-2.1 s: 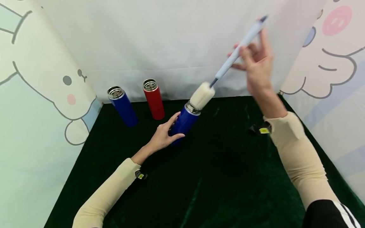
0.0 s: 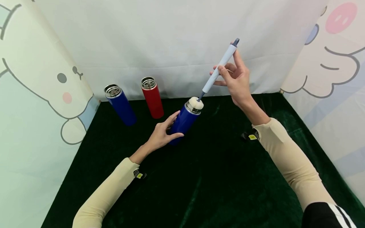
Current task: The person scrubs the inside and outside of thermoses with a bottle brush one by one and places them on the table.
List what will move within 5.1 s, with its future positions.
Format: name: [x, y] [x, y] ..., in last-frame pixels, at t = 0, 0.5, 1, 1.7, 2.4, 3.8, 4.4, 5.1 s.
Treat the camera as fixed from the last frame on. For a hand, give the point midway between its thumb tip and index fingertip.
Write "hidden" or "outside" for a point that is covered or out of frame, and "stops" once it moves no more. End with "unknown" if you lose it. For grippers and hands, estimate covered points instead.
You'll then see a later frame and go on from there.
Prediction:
sponge bottle brush with light blue handle: [212, 80] [210, 84] [207, 87] [192, 91] [193, 91] [201, 87] [192, 95] [201, 88]
right hand: [227, 52] [225, 58] [221, 61] [194, 80] [197, 72] [212, 63] [194, 87] [212, 62]

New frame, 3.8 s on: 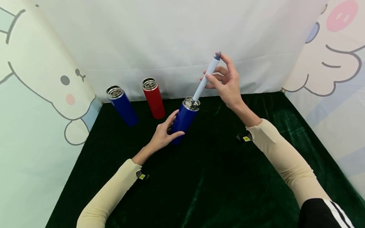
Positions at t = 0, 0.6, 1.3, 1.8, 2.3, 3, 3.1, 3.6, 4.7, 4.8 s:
sponge bottle brush with light blue handle: [201, 87] [193, 95] [201, 88] [196, 95] [194, 96] [204, 88] [204, 87] [210, 84] [213, 80] [212, 80]
right hand: [211, 63] [194, 87] [212, 62] [200, 79] [197, 81] [216, 60] [218, 59] [227, 52] [232, 46] [233, 46]

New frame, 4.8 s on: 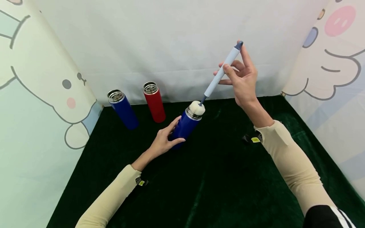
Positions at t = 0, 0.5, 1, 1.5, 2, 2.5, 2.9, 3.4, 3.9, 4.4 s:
sponge bottle brush with light blue handle: [213, 84] [212, 86] [198, 102] [195, 102] [199, 99] [205, 92] [209, 88] [209, 88] [207, 92] [195, 100]
right hand: [233, 50] [227, 57] [203, 85] [195, 93] [209, 76] [219, 64] [225, 59] [222, 61] [214, 71] [195, 91]

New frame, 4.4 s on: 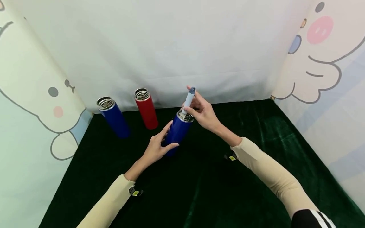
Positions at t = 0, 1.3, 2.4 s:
sponge bottle brush with light blue handle: [187, 105] [205, 89] [241, 58]
right hand: [187, 96] [221, 60] [274, 27]

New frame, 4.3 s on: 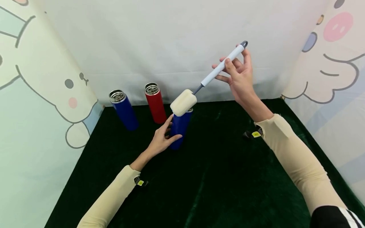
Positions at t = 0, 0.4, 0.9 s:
sponge bottle brush with light blue handle: [211, 76] [206, 71] [209, 68]
right hand: [233, 49] [229, 44] [232, 38]

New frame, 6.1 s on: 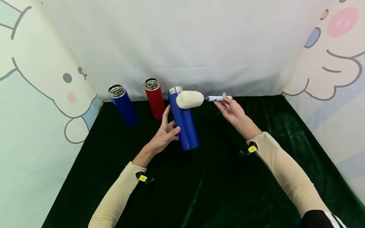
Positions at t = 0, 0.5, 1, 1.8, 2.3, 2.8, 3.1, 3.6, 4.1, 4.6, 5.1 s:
sponge bottle brush with light blue handle: [210, 98] [216, 117] [218, 118] [216, 101] [214, 100] [216, 100] [220, 108] [223, 118] [222, 105] [223, 93] [220, 94]
left hand: [174, 115] [168, 113] [172, 115] [176, 118] [173, 117] [175, 113] [176, 112] [175, 110] [179, 113] [181, 115] [183, 114]
right hand: [226, 93] [227, 106] [228, 109] [234, 93] [236, 93] [241, 94] [245, 102] [247, 109] [248, 99] [250, 90] [245, 91]

